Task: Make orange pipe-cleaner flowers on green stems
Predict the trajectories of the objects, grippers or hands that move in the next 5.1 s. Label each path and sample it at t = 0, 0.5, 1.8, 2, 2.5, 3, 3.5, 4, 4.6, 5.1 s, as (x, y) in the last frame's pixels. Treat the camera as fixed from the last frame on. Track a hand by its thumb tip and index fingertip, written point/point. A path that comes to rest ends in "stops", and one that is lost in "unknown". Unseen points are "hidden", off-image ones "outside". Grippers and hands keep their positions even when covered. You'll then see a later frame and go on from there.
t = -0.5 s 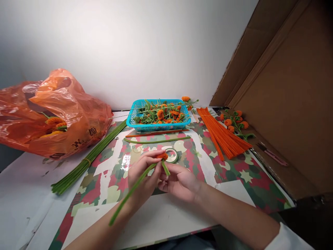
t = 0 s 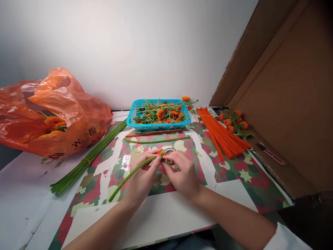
orange pipe-cleaner flower with green stem: (161, 156) (160, 160) (162, 158) (163, 156) (161, 160) (161, 164) (166, 160) (164, 158) (163, 157) (164, 161)
left hand: (161, 157)/(162, 158) (161, 155)/(163, 159) (164, 160)/(167, 158) (163, 154)/(164, 154) (161, 154)/(164, 157) (163, 155)/(163, 147) (165, 163)/(163, 162) (163, 159)/(163, 162) (163, 160)/(162, 161) (160, 162)/(164, 163)
right hand: (164, 162)/(161, 161) (166, 161)/(163, 166) (165, 155)/(165, 160) (165, 155)/(166, 159) (169, 163)/(160, 165) (167, 156)/(163, 149) (167, 157)/(167, 158) (168, 160)/(166, 162) (167, 158)/(167, 161) (165, 158)/(169, 164)

